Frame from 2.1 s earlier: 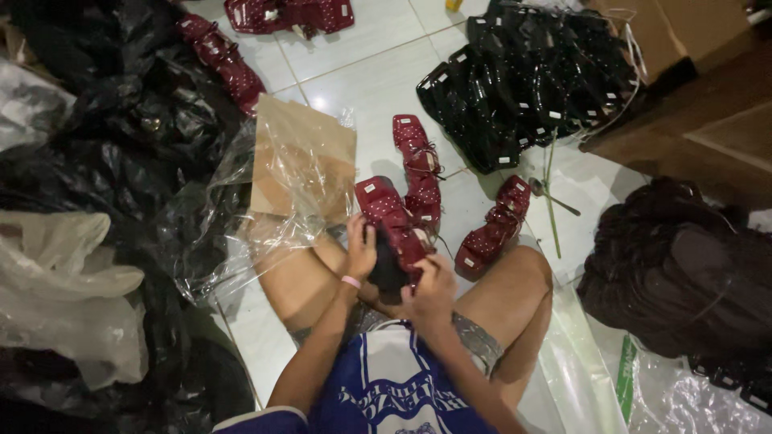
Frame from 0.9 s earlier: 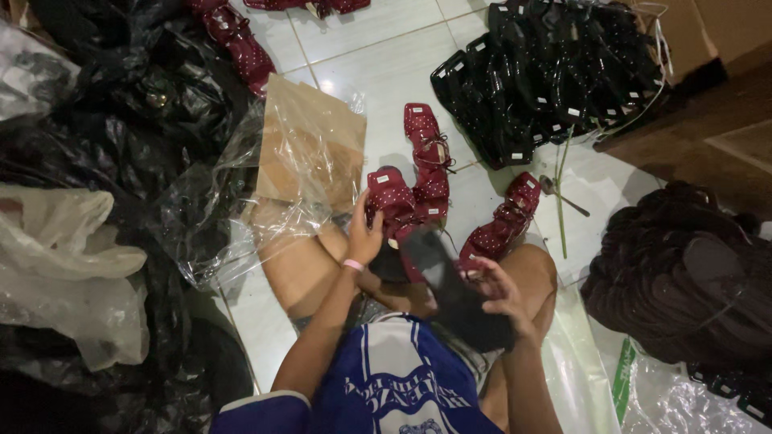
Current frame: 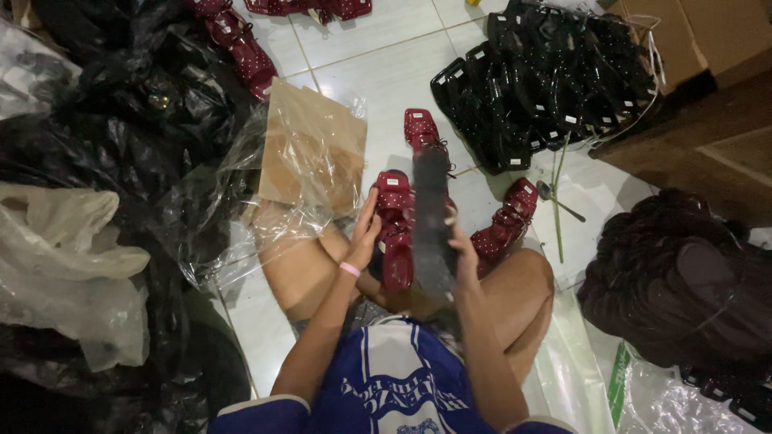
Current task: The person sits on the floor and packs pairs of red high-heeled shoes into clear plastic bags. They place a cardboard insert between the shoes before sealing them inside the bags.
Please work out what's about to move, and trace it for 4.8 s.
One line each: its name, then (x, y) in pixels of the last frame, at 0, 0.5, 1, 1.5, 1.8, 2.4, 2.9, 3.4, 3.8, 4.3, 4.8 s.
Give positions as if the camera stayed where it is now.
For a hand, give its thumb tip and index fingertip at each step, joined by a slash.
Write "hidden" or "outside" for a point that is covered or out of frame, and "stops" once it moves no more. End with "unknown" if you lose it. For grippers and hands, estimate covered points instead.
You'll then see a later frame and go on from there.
red polka-dot shoe with black sole: (432, 223) (410, 222) (401, 209) (414, 226) (415, 224) (427, 225) (402, 233) (398, 240) (393, 239) (404, 249) (409, 291)
red polka-dot shoe with black sole: (394, 229) (391, 234) (387, 229) (391, 225) (391, 226) (396, 224) (387, 221) (381, 223) (386, 226) (388, 226) (395, 262)
stack of red polka-dot shoes: (379, 247) (379, 247) (379, 247) (379, 247) (379, 247) (379, 247) (379, 247) (376, 229) (380, 224) (375, 223) (358, 256)
left hand: (378, 215)/(374, 192) (390, 230)/(385, 198) (396, 249)/(380, 201) (381, 241)/(378, 204) (384, 237)/(380, 205) (395, 251)/(390, 233) (388, 233)/(378, 207) (397, 235)/(370, 207) (390, 228)/(370, 209) (403, 243)/(373, 213) (409, 290)/(351, 245)
right hand: (453, 242)/(445, 213) (429, 239)/(438, 218) (394, 263)/(423, 211) (398, 281)/(438, 233) (390, 274)/(439, 233) (401, 274)/(449, 234) (381, 288)/(428, 240) (420, 239)/(429, 219) (415, 229)/(414, 217) (421, 244)/(420, 222) (422, 294)/(404, 282)

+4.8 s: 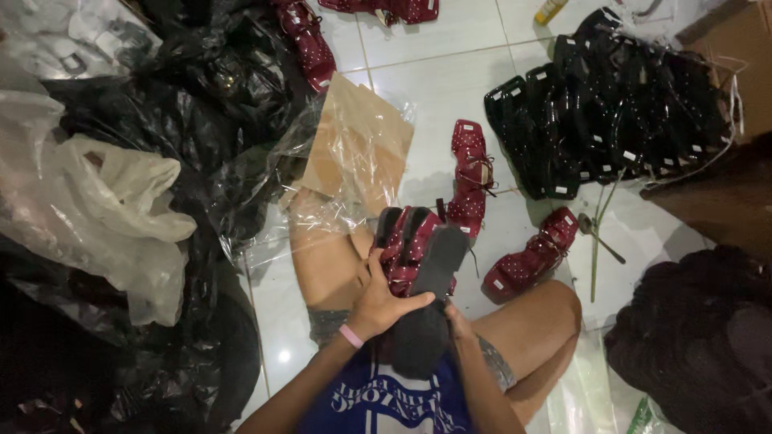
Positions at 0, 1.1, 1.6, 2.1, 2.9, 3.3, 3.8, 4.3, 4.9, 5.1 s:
red polka-dot shoe with black sole: (429, 299) (454, 299) (446, 273) (462, 282) (470, 268) (479, 274) (507, 286) (486, 247) stops
red polka-dot shoe with black sole: (420, 268) (437, 280) (423, 262) (444, 262) (454, 248) (465, 256) (485, 261) hidden hidden hidden
stack of red polka-dot shoes: (396, 259) (400, 261) (367, 258) (409, 243) (432, 234) (443, 240) (417, 235) (412, 251) (435, 268) (433, 277)
left hand: (433, 300)/(381, 244) (425, 295)/(372, 234) (340, 277)/(330, 236) (421, 277)/(390, 222) (438, 240)/(426, 218) (455, 252)/(429, 209) (404, 232)/(397, 212) (383, 253)/(390, 226) (374, 242)/(336, 214) (251, 230)/(221, 250)
right hand: (441, 304)/(423, 289) (458, 309)/(432, 293) (415, 268)/(391, 258) (474, 270)/(457, 266) (461, 276)/(475, 249) (465, 280)/(470, 264) (501, 273)/(499, 268) (450, 263)/(488, 238) (450, 295)/(427, 282) (449, 299)/(430, 293)

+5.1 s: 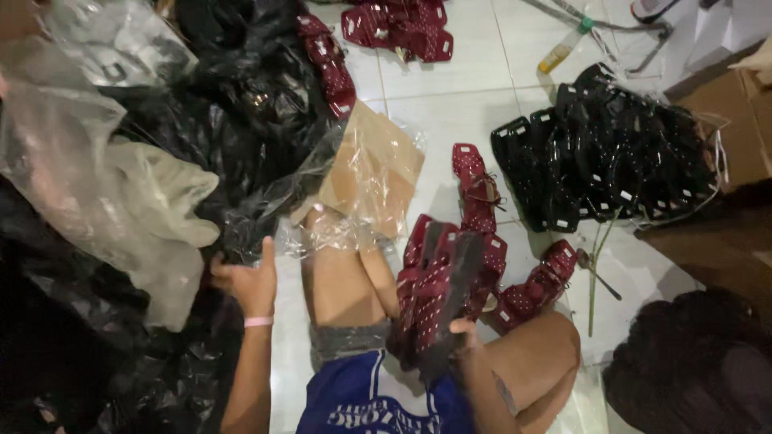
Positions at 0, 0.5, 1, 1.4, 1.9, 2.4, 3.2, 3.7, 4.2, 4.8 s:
stack of red polka-dot shoes: (437, 295) (442, 291) (509, 322) (490, 270) (447, 233) (419, 208) (410, 202) (416, 200) (421, 193) (418, 189)
clear plastic bag: (332, 193) (371, 194) (478, 233) (476, 257) (447, 234) (440, 239) (448, 243) (456, 250) (470, 244) (460, 238)
brown cardboard insert: (372, 169) (372, 172) (433, 199) (439, 210) (417, 203) (439, 202) (460, 205) (470, 224) (481, 219) (477, 214)
left hand: (267, 237)/(236, 255) (352, 223)/(342, 219) (518, 322)/(548, 314) (509, 363)/(526, 351) (475, 351)/(475, 345) (499, 355)/(504, 341) (526, 273)/(529, 266) (403, 171)/(393, 162) (389, 200)/(387, 209) (399, 235)/(383, 232)
right hand: (452, 318)/(432, 312) (471, 309)/(452, 306) (537, 313)/(517, 311) (510, 288)/(491, 287) (464, 230)/(446, 228) (430, 247)/(431, 234) (424, 245)/(418, 217) (431, 212)/(423, 212) (435, 195)/(427, 198) (413, 195)/(453, 172)

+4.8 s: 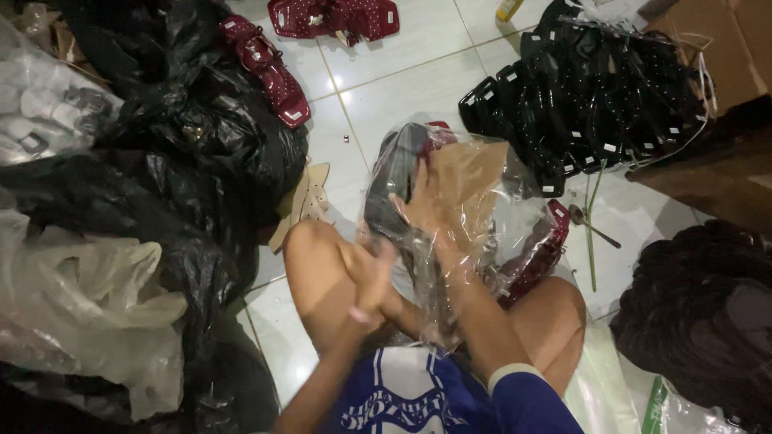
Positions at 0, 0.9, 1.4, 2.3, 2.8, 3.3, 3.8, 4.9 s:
stack of red polka-dot shoes: (396, 187) (387, 217) (413, 230) (402, 198) (396, 201) (401, 208) (392, 199) (409, 221)
clear plastic bag: (452, 223) (387, 246) (429, 234) (431, 219) (433, 227) (453, 236) (447, 227) (505, 297)
brown cardboard insert: (464, 193) (441, 300) outside (453, 221) (446, 196) (438, 196) (433, 182) (536, 295)
left hand: (385, 243)/(369, 241) (301, 274)/(287, 254) (356, 280)/(368, 262) (329, 164)/(345, 157) (365, 174)/(375, 171) (385, 168)/(396, 164) (367, 160)/(374, 155) (578, 421)/(585, 411)
right hand: (392, 194)/(429, 161) (466, 281)/(468, 238) (486, 191)/(477, 184) (429, 202)/(427, 193) (428, 190)/(430, 179) (423, 192)/(426, 181) (422, 191)/(429, 180) (466, 234)/(476, 207)

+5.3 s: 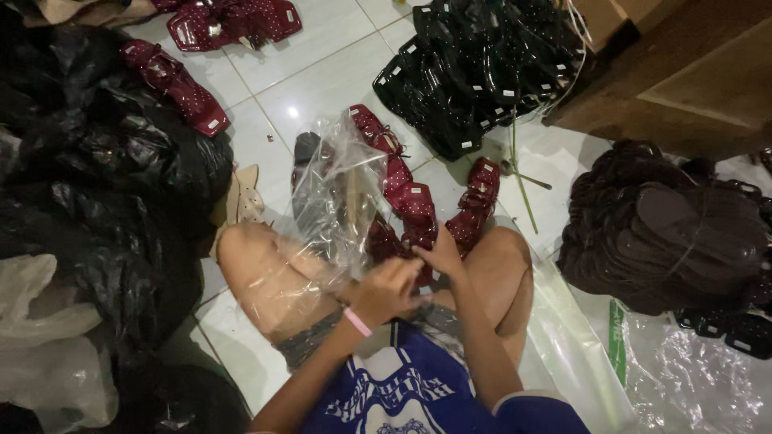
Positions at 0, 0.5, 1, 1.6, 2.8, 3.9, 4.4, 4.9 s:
red polka-dot shoe with black sole: (419, 229) (426, 240) (422, 253) (480, 235) (451, 232) (462, 253) (444, 252) (455, 254)
red polka-dot shoe with black sole: (386, 245) (394, 261) (391, 259) (400, 267) (404, 272) (389, 269) (424, 281) (424, 275)
clear plastic bag: (326, 217) (352, 212) stops
left hand: (429, 294)/(416, 262) (382, 256)/(371, 231) (386, 256)/(377, 243) (388, 243)/(384, 232) (411, 254)/(417, 250) (393, 270)/(388, 247) (420, 291)/(452, 278) (429, 290)/(457, 282)
right hand: (414, 245)/(430, 216) (429, 230)/(432, 230) (420, 242)/(425, 227) (486, 237)/(482, 229) (435, 249)/(470, 224) (490, 247)/(476, 237) (470, 250)/(454, 248) (464, 269)/(470, 253)

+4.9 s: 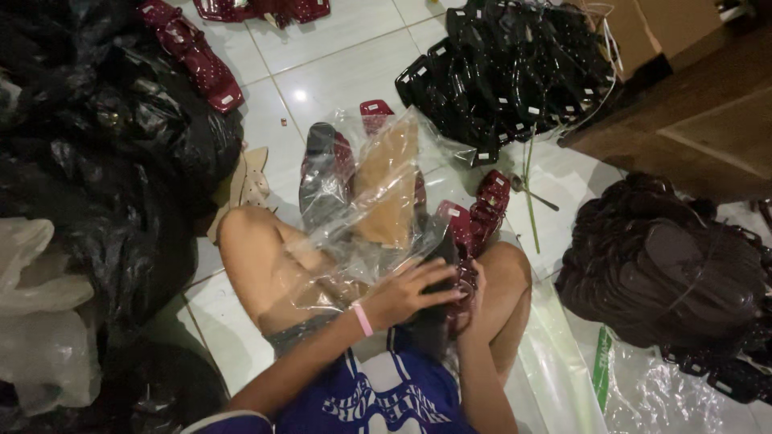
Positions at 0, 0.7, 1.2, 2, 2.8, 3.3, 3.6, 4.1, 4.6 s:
red polka-dot shoe with black sole: (458, 263) (461, 250) (454, 253) (427, 238) (420, 242) hidden hidden hidden hidden
red polka-dot shoe with black sole: (432, 283) (427, 251) (438, 269) (405, 254) (420, 263) hidden hidden hidden hidden
red polka-dot shoe with laces: (485, 211) (485, 211) (485, 211) (485, 211) (500, 219) (451, 256) (434, 267) (465, 311) (494, 236)
left hand: (433, 298)/(463, 295) (447, 244)/(427, 229) (451, 272)/(437, 249) (405, 234)/(397, 224) (407, 214)/(405, 206) (413, 205)/(412, 197) (427, 221)/(425, 215) (411, 211)/(412, 206) (414, 217)/(413, 212)
right hand: (466, 279)/(473, 263) (476, 266)/(463, 254) (464, 260)/(452, 251) (433, 235)/(415, 236) (468, 225)/(504, 220) (424, 269)/(451, 249) (424, 281)/(449, 265) (475, 328)/(443, 297) (442, 249)/(493, 222)

